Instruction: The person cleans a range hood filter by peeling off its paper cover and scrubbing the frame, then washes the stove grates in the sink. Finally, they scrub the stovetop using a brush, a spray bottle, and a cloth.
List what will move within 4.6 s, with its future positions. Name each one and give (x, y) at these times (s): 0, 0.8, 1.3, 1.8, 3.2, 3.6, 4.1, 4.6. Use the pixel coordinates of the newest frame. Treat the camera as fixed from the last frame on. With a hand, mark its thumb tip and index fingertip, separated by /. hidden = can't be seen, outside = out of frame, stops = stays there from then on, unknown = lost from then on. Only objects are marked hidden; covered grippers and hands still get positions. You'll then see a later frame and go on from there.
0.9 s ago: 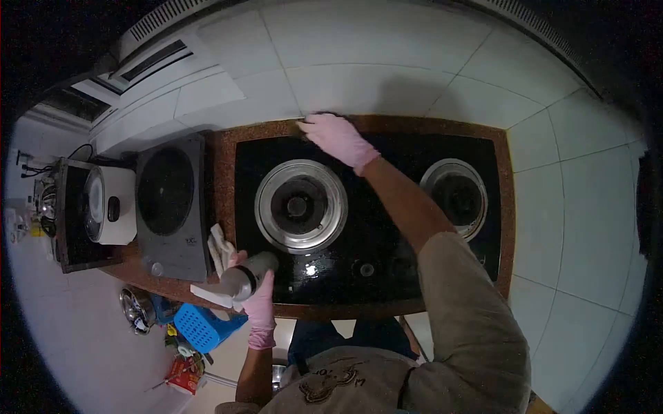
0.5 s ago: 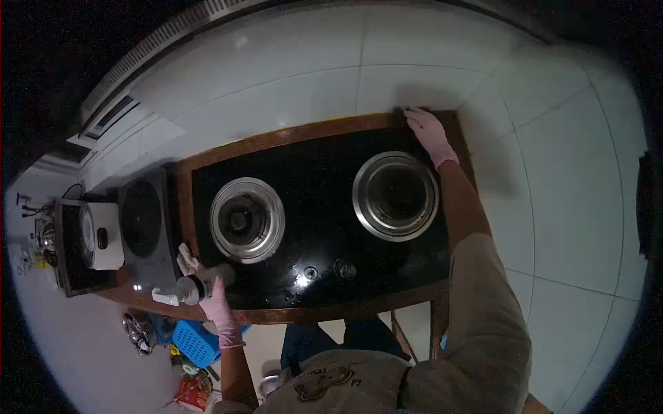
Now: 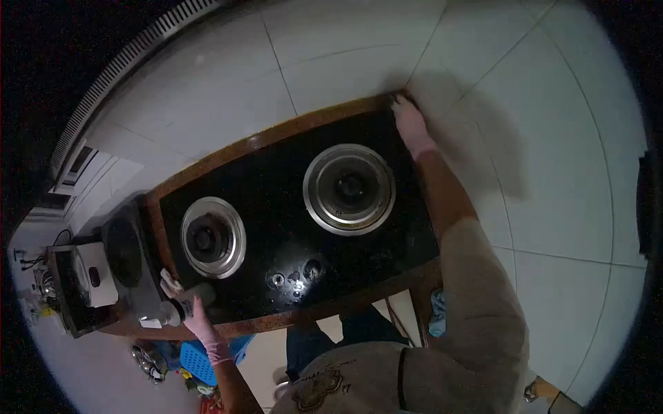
dark steel wool scrubber: (397, 99) (365, 107) (288, 156) (310, 218) hidden hidden hidden (327, 233)
white cloth: (169, 282) (169, 282) (169, 282) (169, 282) (127, 267) (133, 180) (159, 197) (325, 119)
left hand: (192, 297)/(183, 292) (200, 299)/(187, 294) (205, 299)/(188, 295) (202, 298)/(186, 291) (119, 278)/(124, 270) (129, 320)/(131, 304) (187, 350)/(192, 342) (196, 346)/(196, 339)
right hand: (396, 108)/(397, 100) (350, 124)/(350, 105) (293, 179)/(285, 152) (315, 225)/(311, 200) (122, 250)/(128, 254) (140, 205)/(133, 194) (164, 203)/(160, 193) (320, 124)/(329, 119)

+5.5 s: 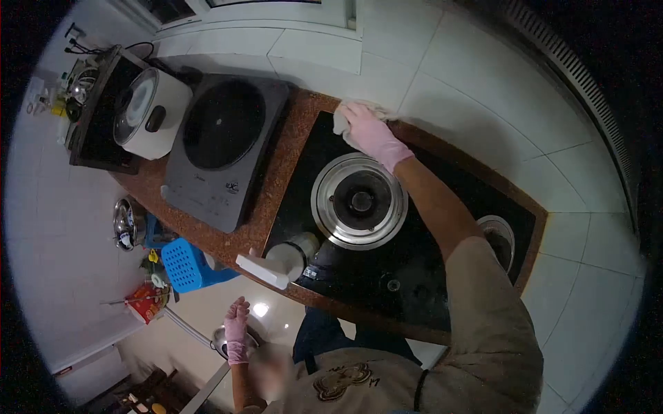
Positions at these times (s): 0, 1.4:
white cloth: (350, 117) (542, 220)
left hand: (240, 305)/(242, 298) (254, 305)/(252, 302)
right hand: (348, 129)/(342, 115) (528, 217)/(542, 215)

